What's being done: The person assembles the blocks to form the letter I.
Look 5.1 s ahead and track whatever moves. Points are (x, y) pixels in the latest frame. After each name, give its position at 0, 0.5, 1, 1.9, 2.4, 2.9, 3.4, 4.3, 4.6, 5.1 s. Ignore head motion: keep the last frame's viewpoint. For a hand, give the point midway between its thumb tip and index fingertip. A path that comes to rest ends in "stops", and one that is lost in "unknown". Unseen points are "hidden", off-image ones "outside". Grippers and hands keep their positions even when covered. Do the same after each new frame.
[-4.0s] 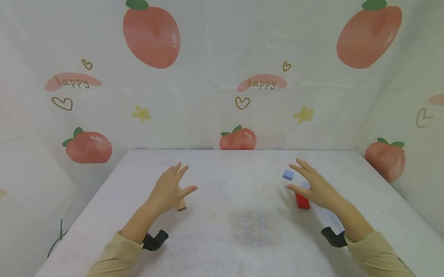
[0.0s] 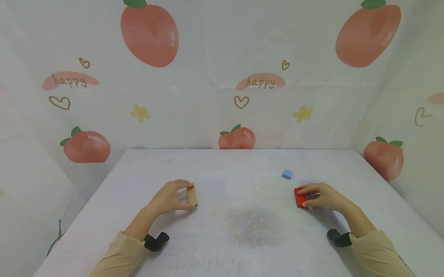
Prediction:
natural wood rectangular block: (191, 196) (198, 196) (206, 196) (219, 195) (225, 196) (230, 195) (236, 196) (245, 196) (246, 195) (249, 195)
left hand: (191, 197) (197, 197) (205, 198) (219, 197) (225, 197) (230, 197) (237, 197) (245, 197) unknown

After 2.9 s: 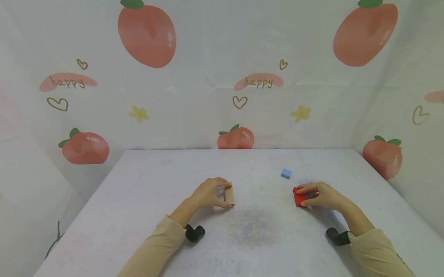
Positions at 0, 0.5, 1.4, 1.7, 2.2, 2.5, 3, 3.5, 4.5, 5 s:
natural wood rectangular block: (229, 195) (235, 196) (244, 196) (245, 195) (248, 195) stops
left hand: (229, 197) (236, 197) (244, 197) unknown

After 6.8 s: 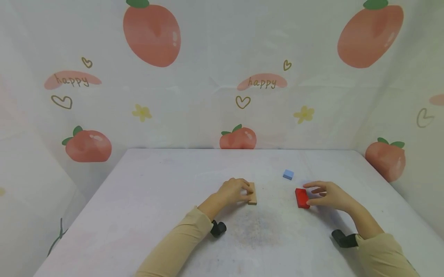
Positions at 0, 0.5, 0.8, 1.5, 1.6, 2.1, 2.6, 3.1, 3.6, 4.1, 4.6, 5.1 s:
red rectangular block: (302, 199) (302, 199) (302, 198) (300, 198) (300, 198) (296, 197) (293, 197) (289, 198) (285, 199) (283, 199) (280, 200) (279, 201)
right hand: (304, 198) (305, 201) (305, 201) (303, 201) (302, 200) (299, 200) (295, 200) (291, 201) (287, 202) (284, 202) (282, 203) (280, 204)

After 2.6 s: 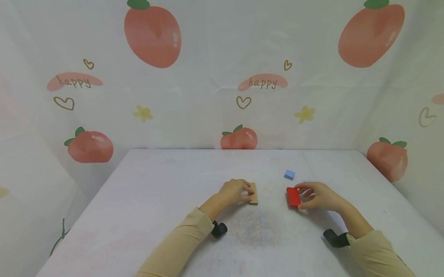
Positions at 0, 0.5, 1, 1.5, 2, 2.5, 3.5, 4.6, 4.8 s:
red rectangular block: (293, 197) (290, 198) (286, 199) (284, 200) (281, 200) (279, 201) (275, 205) (270, 209) (269, 211)
right hand: (295, 200) (292, 201) (288, 202) (285, 203) (283, 203) (281, 204) (275, 208) (271, 211) (270, 212)

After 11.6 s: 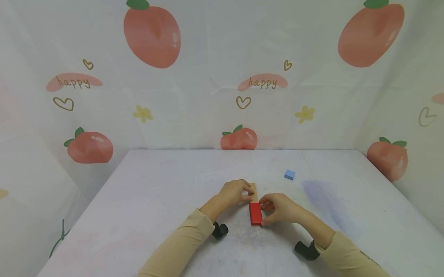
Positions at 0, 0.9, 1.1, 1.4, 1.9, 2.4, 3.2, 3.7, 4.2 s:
right hand: (259, 216) (259, 217) (260, 216) (259, 216) (259, 216) (260, 215) (271, 205) (281, 196) (290, 185)

